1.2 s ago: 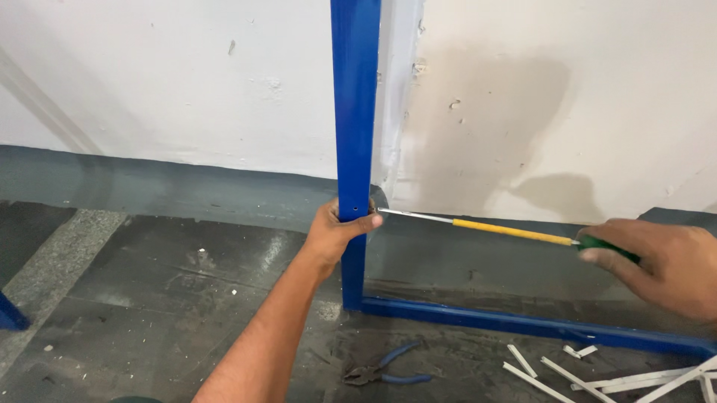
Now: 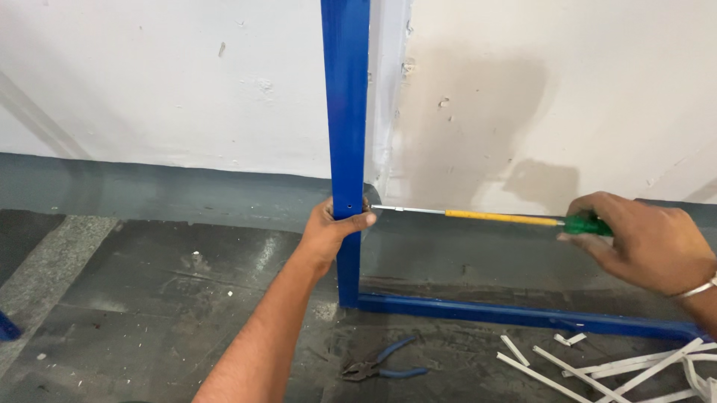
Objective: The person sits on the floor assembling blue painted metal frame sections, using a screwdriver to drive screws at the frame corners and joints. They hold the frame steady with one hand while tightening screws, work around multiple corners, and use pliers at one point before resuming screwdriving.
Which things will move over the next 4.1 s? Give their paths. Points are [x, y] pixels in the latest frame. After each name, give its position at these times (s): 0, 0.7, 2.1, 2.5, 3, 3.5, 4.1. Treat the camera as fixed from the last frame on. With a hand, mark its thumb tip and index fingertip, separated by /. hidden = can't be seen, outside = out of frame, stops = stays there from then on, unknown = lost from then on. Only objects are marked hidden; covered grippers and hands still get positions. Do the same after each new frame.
right hand: [563, 241]/[573, 212] [564, 246]/[577, 220] [568, 241]/[574, 227] [564, 252]/[575, 228] [577, 241]/[579, 225] stops

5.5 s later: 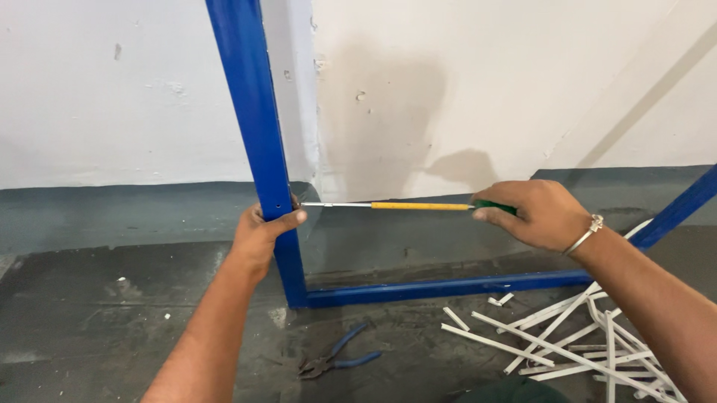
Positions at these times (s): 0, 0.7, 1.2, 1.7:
long screwdriver with green handle and yellow sleeve: [418, 206] [418, 208] [417, 210] [435, 230]
right hand: [475, 220]/[474, 201] [475, 219]/[475, 204] [474, 226]/[476, 204] [484, 258]/[490, 247]

